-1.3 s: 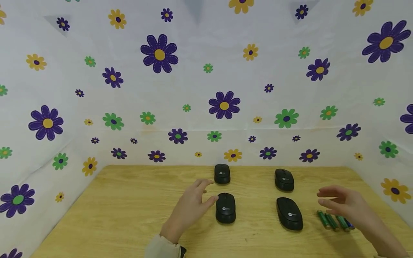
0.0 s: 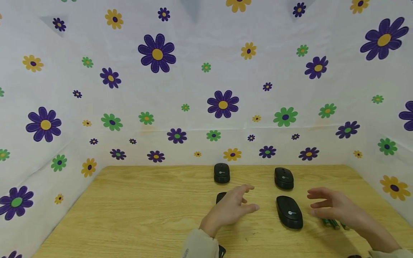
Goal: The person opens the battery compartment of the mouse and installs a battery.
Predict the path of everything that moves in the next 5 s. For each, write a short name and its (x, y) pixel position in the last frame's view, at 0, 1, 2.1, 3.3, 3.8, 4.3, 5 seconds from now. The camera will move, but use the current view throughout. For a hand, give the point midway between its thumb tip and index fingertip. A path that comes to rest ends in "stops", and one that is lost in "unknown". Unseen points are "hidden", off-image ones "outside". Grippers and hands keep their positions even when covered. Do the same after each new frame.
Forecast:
black wireless mouse: (289, 212) (289, 212) (289, 212) (289, 211) (287, 206) (284, 205) (283, 208)
left hand: (257, 194) (273, 203) (278, 202) (285, 207) (281, 204) (278, 203) (278, 207)
right hand: (306, 197) (298, 198) (297, 201) (290, 203) (288, 200) stops

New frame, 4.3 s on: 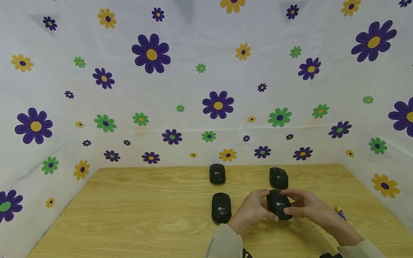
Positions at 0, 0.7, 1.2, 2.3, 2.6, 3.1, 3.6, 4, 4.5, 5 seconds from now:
black wireless mouse: (279, 205) (278, 208) (276, 208) (265, 208) (258, 209) (249, 208) (245, 211) stops
black battery cover: hidden hidden hidden (269, 196) (262, 196) (253, 194) (249, 197) stops
left hand: (273, 203) (273, 207) (271, 208) (261, 196) (255, 200) (245, 198) (242, 199) stops
right hand: (281, 199) (281, 199) (279, 197) (269, 196) (262, 192) (252, 190) (247, 194) (246, 195) stops

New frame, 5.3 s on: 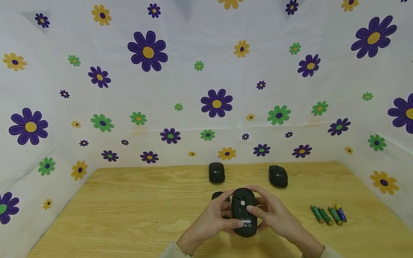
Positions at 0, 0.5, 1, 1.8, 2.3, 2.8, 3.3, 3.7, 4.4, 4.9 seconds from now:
black battery cover: (248, 196) (245, 193) (249, 182) (264, 179) (270, 183) (279, 186) (282, 192) (284, 196) (285, 204) (283, 204)
right hand: (244, 195) (242, 191) (249, 181) (263, 176) (270, 180) (279, 183) (283, 188) (285, 191) (285, 199) (287, 200)

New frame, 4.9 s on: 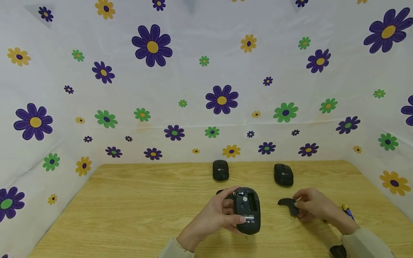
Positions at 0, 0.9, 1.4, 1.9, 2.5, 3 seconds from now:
right hand: (293, 199) (311, 190) (318, 190) (322, 189) (330, 189) (343, 191)

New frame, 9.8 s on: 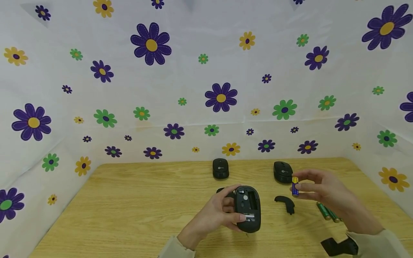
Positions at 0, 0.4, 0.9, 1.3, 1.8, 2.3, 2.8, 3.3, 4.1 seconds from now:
blue and yellow battery: (295, 186) (285, 186) (277, 187) (271, 188) (264, 190) (259, 191) (256, 196) (253, 200) (255, 200)
right hand: (294, 178) (284, 179) (274, 180) (269, 180) (262, 182) (258, 183) (255, 184) (252, 187) (248, 189)

